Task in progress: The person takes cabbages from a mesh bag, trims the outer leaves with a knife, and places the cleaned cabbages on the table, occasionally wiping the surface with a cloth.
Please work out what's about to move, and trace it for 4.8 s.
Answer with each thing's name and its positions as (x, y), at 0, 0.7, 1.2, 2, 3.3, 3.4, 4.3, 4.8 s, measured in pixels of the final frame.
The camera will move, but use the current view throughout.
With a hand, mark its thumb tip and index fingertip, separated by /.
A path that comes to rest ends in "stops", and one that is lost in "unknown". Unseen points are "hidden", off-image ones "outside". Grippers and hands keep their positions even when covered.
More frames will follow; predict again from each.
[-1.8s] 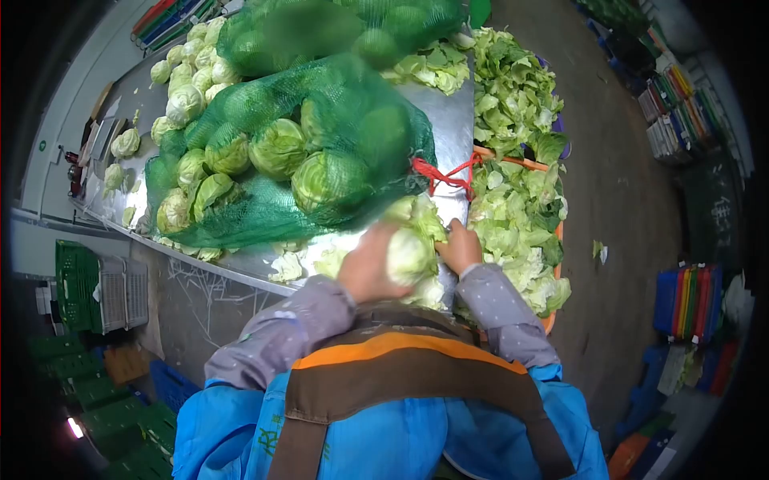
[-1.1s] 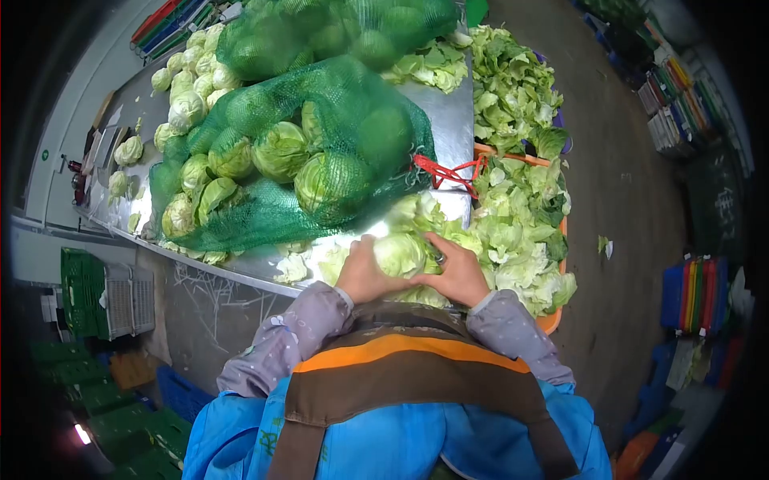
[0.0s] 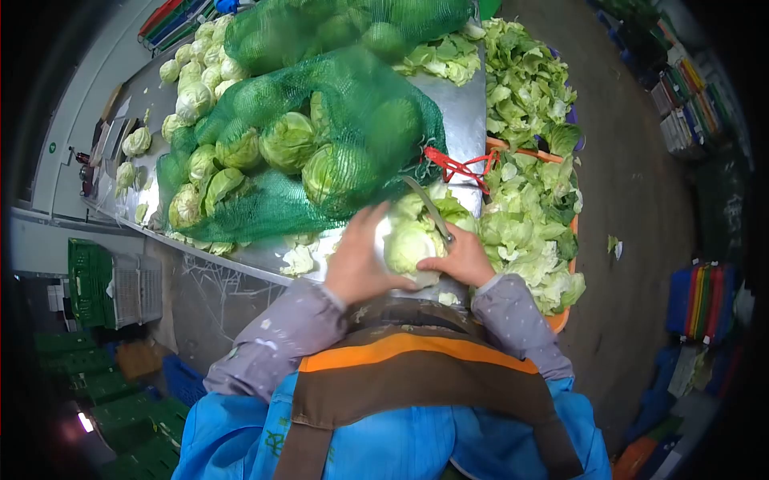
curved knife: (430, 210) (436, 195) (420, 182) (323, 163) (244, 165) (256, 176) (439, 224) hidden
large pale green cabbage: (412, 250) (358, 252) (364, 268) (321, 284) (194, 102) stops
green cabbage: (227, 192) (227, 192) (227, 192) (227, 192) (234, 193) (234, 205) (417, 238) (434, 255)
left hand: (410, 282)/(378, 211) (357, 269)/(344, 231) (333, 258)/(360, 257) (237, 256)/(296, 248) (222, 190)/(204, 167) (215, 212)/(208, 186) (427, 267)/(415, 213) (430, 285)/(418, 227)
right hand: (417, 266)/(429, 216) (418, 235)/(435, 203) (406, 243)/(415, 219) (304, 243)/(303, 220) (230, 189)/(244, 187) (238, 208)/(265, 200) (408, 241)/(421, 231) (463, 210)/(475, 203)

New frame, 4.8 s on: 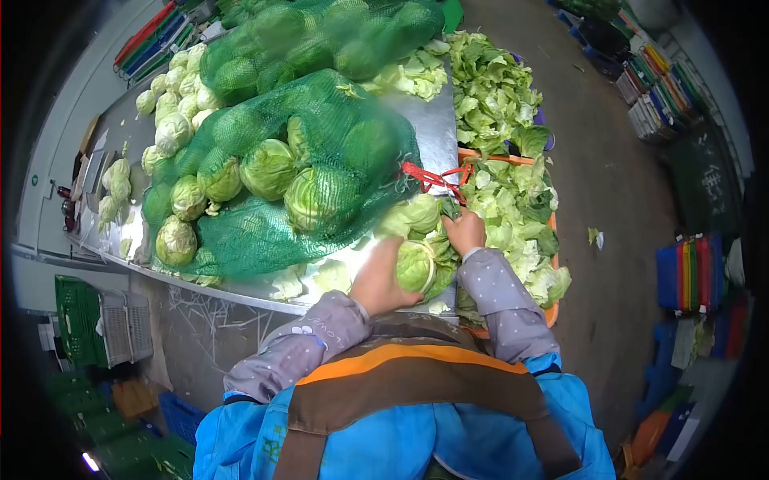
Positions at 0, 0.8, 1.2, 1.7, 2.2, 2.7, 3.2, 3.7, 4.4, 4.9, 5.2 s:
curved knife: hidden hidden hidden (458, 266) (454, 256) (464, 256) (453, 242) (442, 229) (445, 226) (440, 217) (435, 213)
green cabbage: (419, 266) (410, 257) (350, 267) (424, 266) (431, 261) (434, 264) (402, 277) (427, 249) (427, 246) (433, 242) (434, 253)
left hand: (419, 294)/(401, 240) (420, 277)/(400, 227) (365, 284)/(327, 255) (417, 304)/(418, 233) (437, 285)/(418, 232) (445, 294)/(421, 230) (415, 298)/(374, 253) (422, 279)/(412, 214) (440, 270)/(404, 217) (445, 276)/(430, 228) (435, 286)/(409, 224)
right hand: (442, 220)/(453, 212) (445, 286)/(446, 274) (444, 271)/(443, 263) (443, 273)/(451, 249) (454, 275)/(462, 249) (453, 263)/(460, 245) (472, 229)/(493, 216) (433, 271)/(440, 233) (459, 252)/(462, 236) (452, 242)/(458, 230) (454, 238)/(467, 228)

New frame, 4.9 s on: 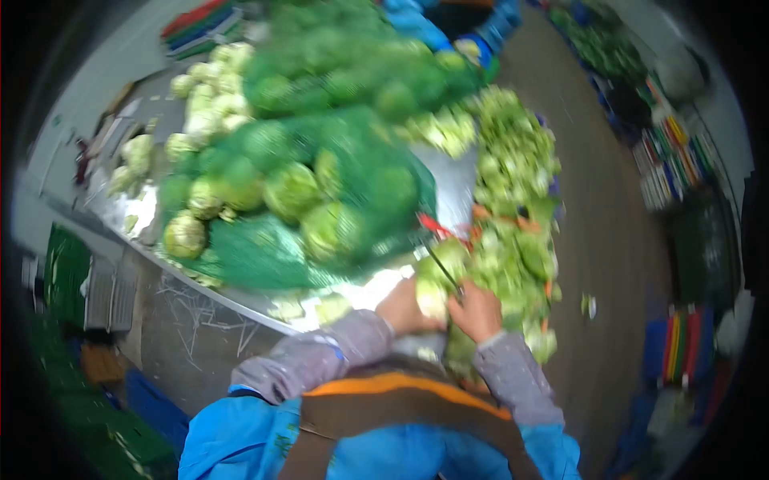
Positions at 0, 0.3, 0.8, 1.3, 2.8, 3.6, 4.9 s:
curved knife: (446, 272) (441, 268) (434, 261) (426, 255) (444, 273) (453, 269) (455, 271)
green cabbage: (434, 294) (431, 306) (402, 297) (411, 302) (426, 317) (387, 301) (420, 292)
left hand: (441, 328)/(434, 281) (429, 335)/(415, 274) (413, 314)/(378, 283) (401, 329)/(408, 260) (422, 344)/(417, 290) (378, 315)/(366, 274) (392, 313)/(357, 257)
right hand: (452, 298)/(460, 288) (453, 292)/(467, 285) (433, 317)/(452, 293) (416, 302)/(419, 275) (452, 294)/(459, 293) (448, 309)/(452, 272) (457, 301)/(424, 296)

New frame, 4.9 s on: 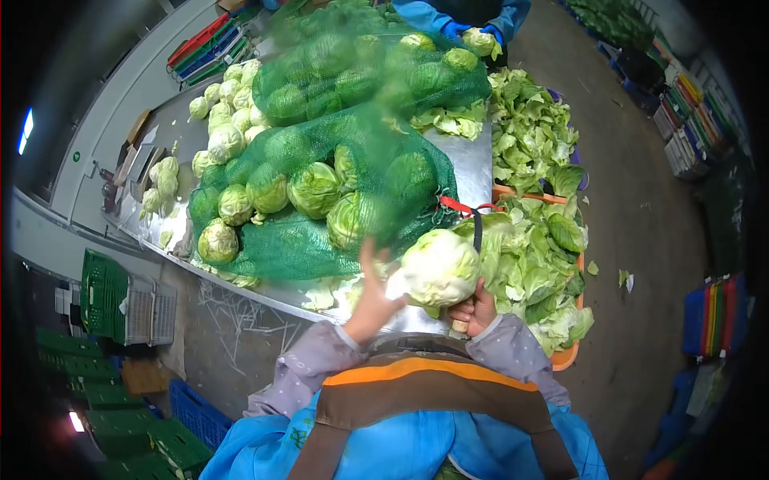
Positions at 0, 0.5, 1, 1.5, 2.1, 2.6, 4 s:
curved knife: (476, 246) (442, 283) (457, 251) (473, 261) (493, 250) (457, 232) (290, 190)
green cabbage: (440, 268) (436, 283) (422, 301) (398, 286) (369, 263) (288, 240) (180, 215)
left hand: (414, 290)/(377, 239) (452, 301)/(418, 259) (424, 327)/(415, 268) (405, 316)/(385, 267) (388, 292)/(348, 247) (215, 255)/(259, 232) (164, 216)/(176, 210)
right hand: (480, 275)/(448, 274) (459, 298)/(463, 270) (465, 274)/(474, 271) (470, 284)/(482, 273) (461, 289)/(473, 291) (448, 266)/(449, 248) (282, 226)/(288, 232)

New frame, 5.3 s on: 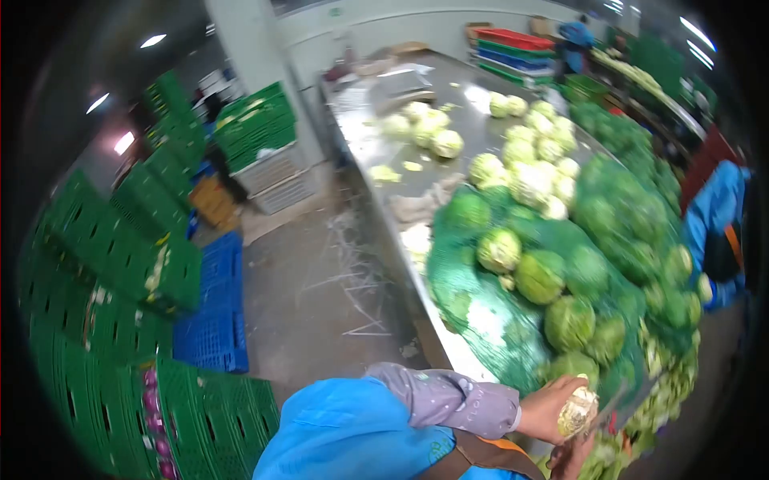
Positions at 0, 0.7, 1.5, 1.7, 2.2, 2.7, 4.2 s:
curved knife: (604, 410) outside (574, 452) (586, 447) (571, 464) (580, 470) (591, 452)
yellowish blemished cabbage: (574, 410) (561, 459) (540, 451) (548, 463) (549, 460) (556, 463) (555, 457)
left hand: (561, 440)/(584, 377) (554, 479)/(584, 442) (543, 466)/(551, 431) (556, 474)/(577, 433) (555, 478)/(562, 434) outside/(571, 438) (549, 477)/(578, 437)
right hand: (578, 433)/(587, 418) outside (553, 469)/(562, 458) (565, 464)/(578, 454) (568, 472)/(570, 465) (570, 472)/(588, 457) (568, 462)/(575, 453)

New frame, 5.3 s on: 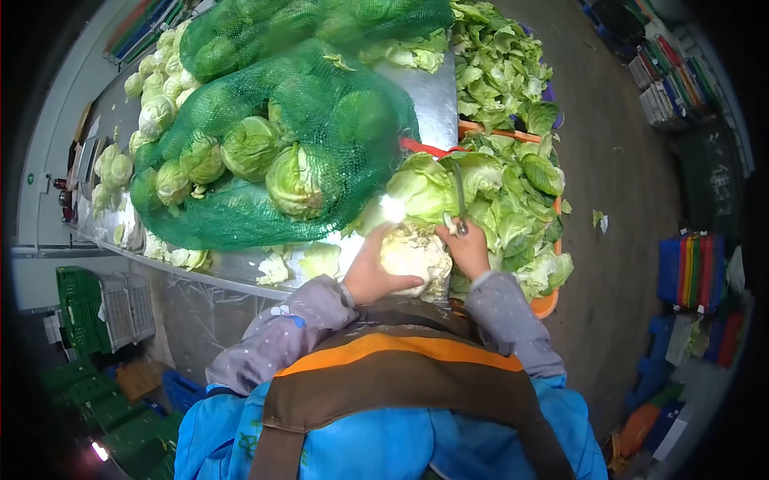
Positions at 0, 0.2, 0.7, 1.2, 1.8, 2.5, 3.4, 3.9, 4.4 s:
curved knife: (459, 199) (444, 196) (432, 219) (447, 214) (412, 234) (414, 222) (438, 209) (431, 216) (447, 210)
yellowish blemished cabbage: (413, 257) (398, 247) (393, 257) (399, 257) (395, 249) (403, 250) (389, 250) (369, 246) (380, 247)
left hand: (417, 280)/(389, 222) (397, 259)/(365, 227) (373, 246)/(365, 229) (373, 264)/(347, 216) (410, 270)/(372, 222) (416, 280)/(383, 228) (403, 272)/(355, 236) (379, 274)/(355, 220) (395, 281)/(354, 204)
right hand: (435, 230)/(445, 230) (423, 210)/(437, 198) (400, 271)/(418, 229) (430, 264)/(429, 228) (423, 255)/(428, 229) (423, 243)/(431, 212) (426, 238)/(436, 229) (426, 233)/(430, 215) (442, 259)/(412, 219)

